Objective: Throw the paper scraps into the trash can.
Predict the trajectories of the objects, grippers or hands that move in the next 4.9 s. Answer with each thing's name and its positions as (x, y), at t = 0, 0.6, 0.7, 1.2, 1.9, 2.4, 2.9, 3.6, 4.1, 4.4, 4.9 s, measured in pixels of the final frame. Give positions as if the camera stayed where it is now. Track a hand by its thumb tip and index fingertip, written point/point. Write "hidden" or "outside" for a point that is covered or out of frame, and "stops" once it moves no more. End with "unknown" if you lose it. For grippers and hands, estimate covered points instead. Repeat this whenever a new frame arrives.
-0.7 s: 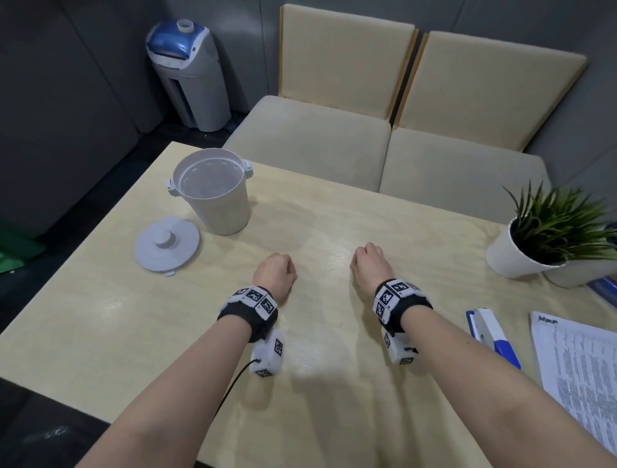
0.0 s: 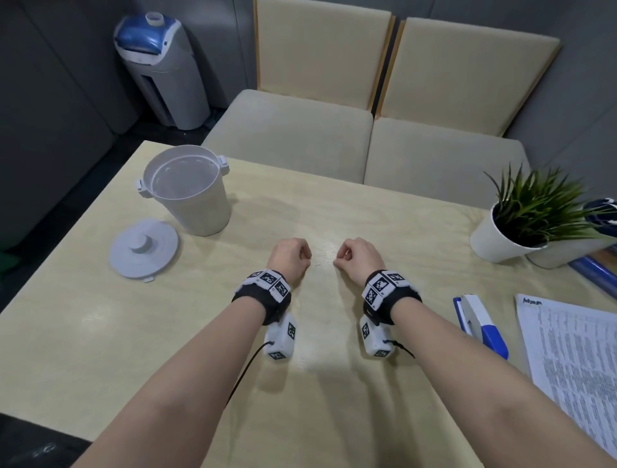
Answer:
left hand: (305, 260)/(309, 259) (307, 257)/(309, 260) (307, 259)/(308, 261) (305, 261)/(304, 264) (307, 261)/(305, 265) (303, 264)/(304, 264) (307, 261)/(309, 263) (259, 207)/(257, 209) (170, 162)/(177, 164) (158, 166)/(164, 169) (307, 281)/(303, 268)
right hand: (336, 259)/(339, 258) (366, 258)/(367, 264) (375, 265)/(375, 268) (357, 270)/(359, 270) (383, 266)/(384, 266) (381, 268)/(377, 269) (382, 272)/(381, 274) (339, 240)/(340, 243) (204, 152)/(200, 153) (207, 149)/(207, 151) (330, 266)/(328, 263)

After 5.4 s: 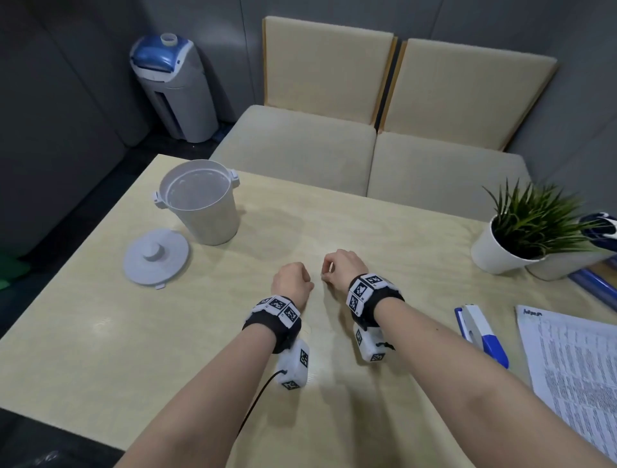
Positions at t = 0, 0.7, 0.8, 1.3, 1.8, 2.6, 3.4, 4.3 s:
left hand: (309, 283)/(307, 281) (304, 280)/(302, 281) (303, 278)/(300, 278) (302, 283)/(300, 281) (299, 282)/(301, 275) (307, 270)/(307, 269) (273, 251)/(273, 255) (163, 202)/(156, 208)
right hand: (325, 273)/(325, 275) (340, 269)/(340, 272) (348, 279)/(347, 282) (351, 326)/(337, 323) (335, 322)/(333, 326) (346, 322)/(344, 324) (384, 300)/(382, 303) (247, 179)/(247, 182)

